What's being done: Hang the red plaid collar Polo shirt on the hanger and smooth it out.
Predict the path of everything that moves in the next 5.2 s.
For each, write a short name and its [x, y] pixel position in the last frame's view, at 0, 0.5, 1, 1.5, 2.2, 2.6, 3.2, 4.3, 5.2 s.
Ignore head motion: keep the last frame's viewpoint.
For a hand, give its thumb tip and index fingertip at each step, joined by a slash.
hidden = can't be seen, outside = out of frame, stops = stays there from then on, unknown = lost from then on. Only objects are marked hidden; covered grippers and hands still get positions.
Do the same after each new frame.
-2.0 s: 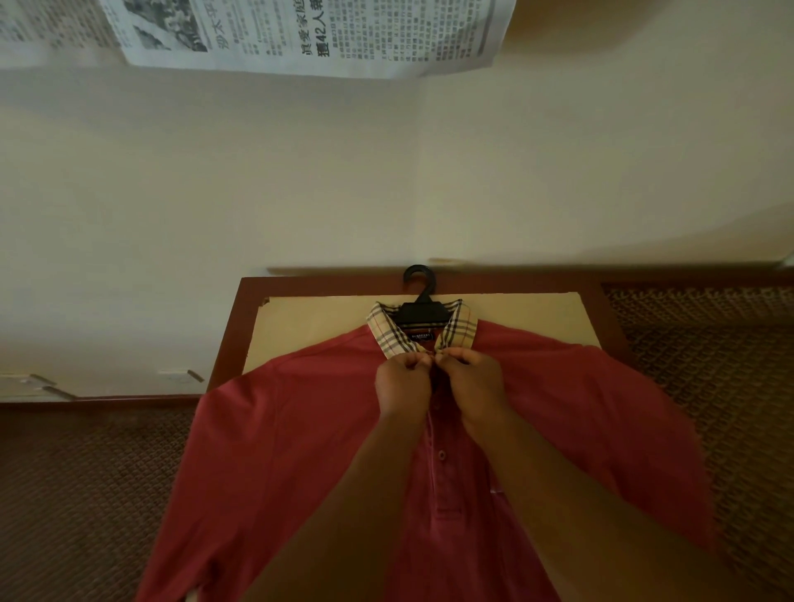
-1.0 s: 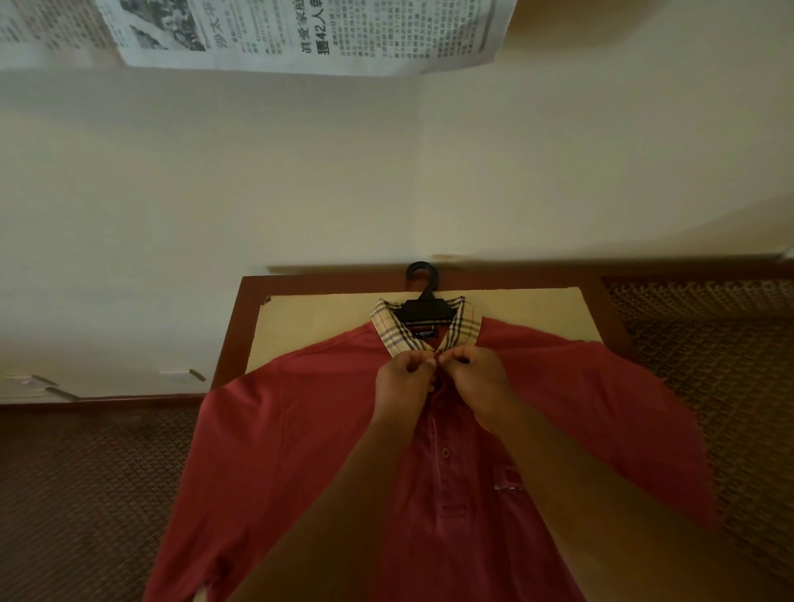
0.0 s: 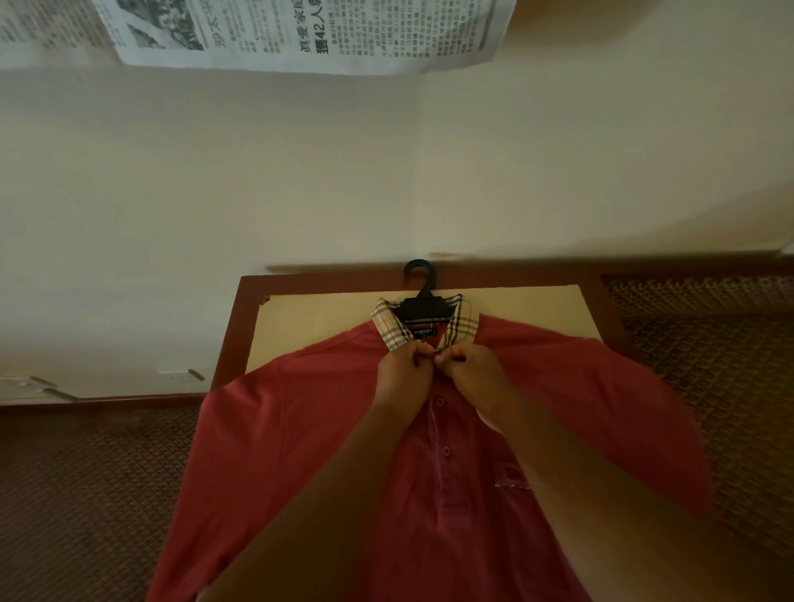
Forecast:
red polo shirt with plaid collar: [449, 506] [452, 511] [443, 488] [448, 485] [447, 516] [461, 523] [447, 513] [489, 547] [485, 566]
left hand: [423, 358]/[431, 349] [413, 364]/[414, 351] [382, 302]/[374, 295] [387, 298]/[378, 294] [417, 365]/[382, 329] [484, 376]/[462, 336] [592, 440]/[555, 394] [588, 531]/[562, 475] outside/[530, 585]
right hand: [438, 360]/[434, 362] [452, 373]/[446, 374] [464, 296]/[461, 285] [455, 303]/[448, 278] [450, 322]/[452, 288] [527, 390]/[542, 358] [708, 420]/[707, 423] [777, 463]/[775, 436] [673, 582]/[672, 586]

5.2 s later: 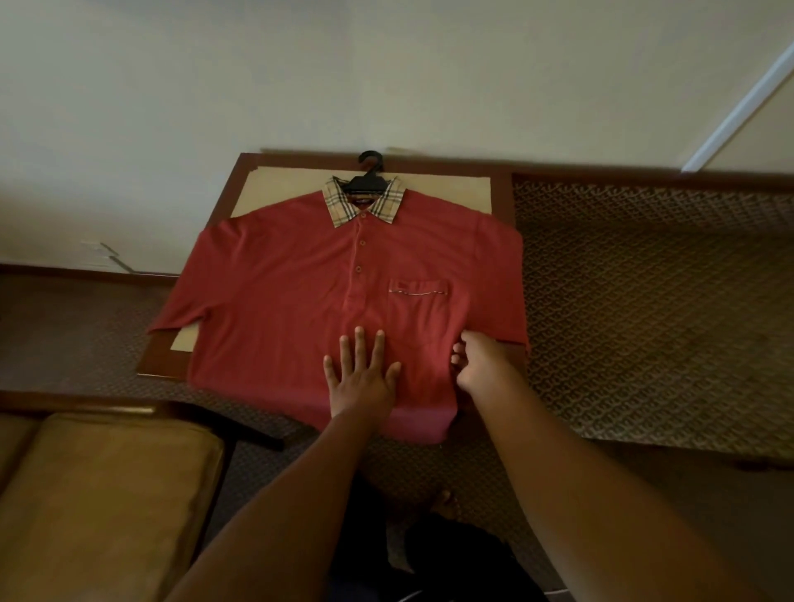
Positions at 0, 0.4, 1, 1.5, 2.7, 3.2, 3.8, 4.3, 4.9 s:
red polo shirt with plaid collar: [351, 313] [353, 313] [352, 316] [353, 318] [355, 315] [331, 310] [319, 302] [323, 279] [310, 268]
left hand: [396, 361]/[377, 328] [396, 360]/[375, 328] [399, 359]/[377, 327] [438, 364]/[418, 325] [284, 353]/[279, 321] [145, 304]/[154, 320] [134, 271]/[164, 283] [185, 268]/[191, 254] [136, 253]/[136, 230]
right hand: [466, 338]/[459, 333] [499, 330]/[493, 341] [515, 350]/[517, 345] [523, 327]/[522, 334] [301, 352]/[330, 332] [236, 306]/[282, 292] [192, 285]/[241, 264] [227, 232]/[251, 209] [239, 224]/[272, 205]

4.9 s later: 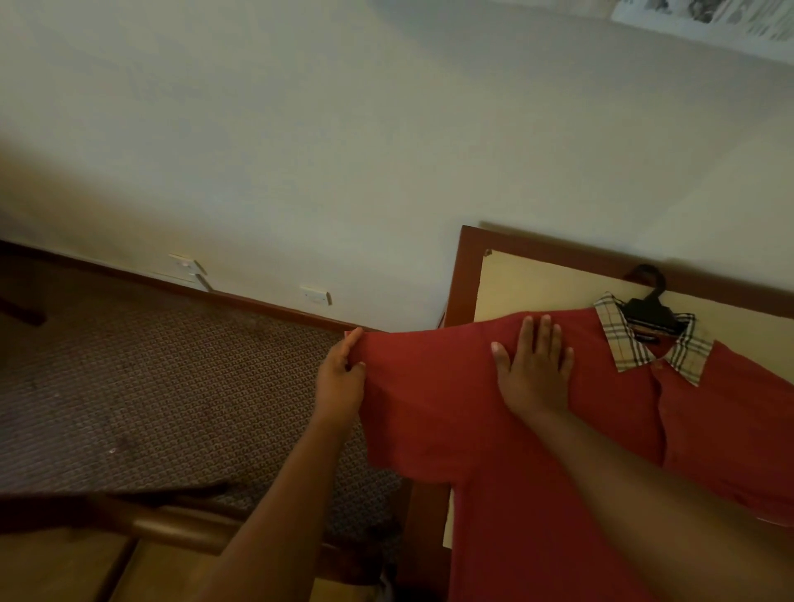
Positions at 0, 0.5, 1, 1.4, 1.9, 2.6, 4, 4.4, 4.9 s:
red polo shirt with plaid collar: [648, 453] [624, 492] [649, 498] [656, 492] [635, 489] [748, 517] hidden hidden hidden
black plastic hanger: [649, 309] [649, 309] [649, 309] [649, 309] [645, 307] outside hidden hidden hidden
left hand: [361, 362]/[358, 326] [499, 354]/[482, 328] [664, 370]/[627, 330] [670, 339]/[629, 305] [605, 314]/[587, 305] outside unknown
right hand: [499, 343]/[534, 318] [543, 332]/[559, 312] [647, 321]/[638, 285] [671, 304]/[674, 275] [683, 335]/[692, 331] outside unknown

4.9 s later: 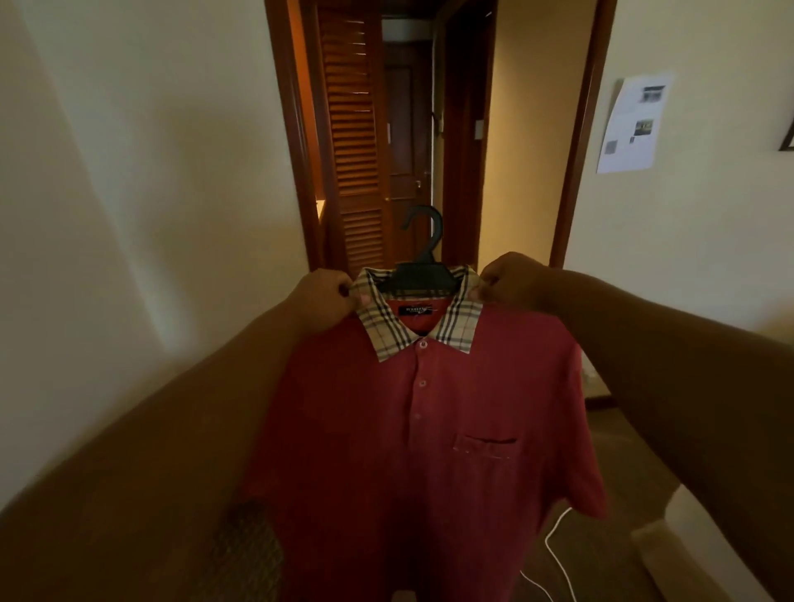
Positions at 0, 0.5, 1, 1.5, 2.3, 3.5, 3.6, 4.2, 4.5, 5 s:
red polo shirt with plaid collar: [417, 453] [450, 306] [437, 251] [436, 223] [433, 196] [399, 176] [392, 174] [353, 165] [335, 155] [316, 142]
black plastic hanger: [422, 274] [448, 202] [440, 177] [440, 166] [433, 156] [390, 143] [382, 142] [340, 130] [323, 118] [307, 106]
left hand: [368, 293]/[355, 299] [416, 214]/[411, 220] [413, 187]/[411, 191] [421, 173]/[419, 176] [420, 161]/[417, 163] [381, 149]/[377, 151] [375, 147]/[372, 149] [335, 135]/[333, 137] [318, 122]/[314, 122] [299, 112]/[295, 111]
right hand: [472, 291]/[477, 303] [479, 214]/[484, 220] [466, 187]/[465, 188] [455, 175]/[457, 176] [444, 160]/[445, 161] [397, 147]/[400, 148] [389, 145]/[392, 147] [343, 135]/[347, 136] [327, 123]/[330, 124] [315, 110]/[315, 111]

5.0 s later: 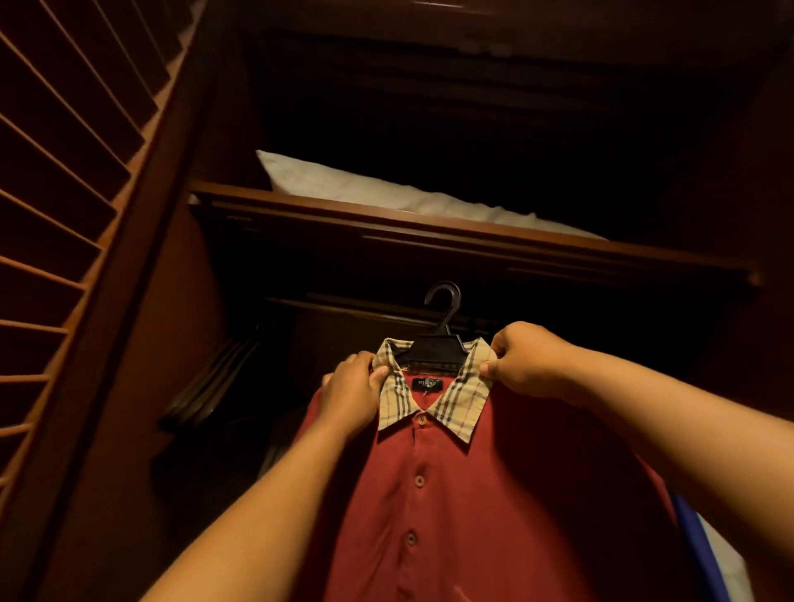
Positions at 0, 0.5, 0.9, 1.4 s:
red polo shirt with plaid collar: [434, 534] [424, 460] [434, 449] [428, 461]
black plastic hanger: [437, 348] [423, 343] [427, 344] [423, 356]
left hand: [384, 366]/[377, 364] [399, 358]/[396, 360] [401, 370]/[401, 368] [397, 383]/[400, 382]
right hand: [478, 368]/[492, 376] [444, 346]/[449, 347] [434, 339]/[435, 339] [431, 351]/[433, 346]

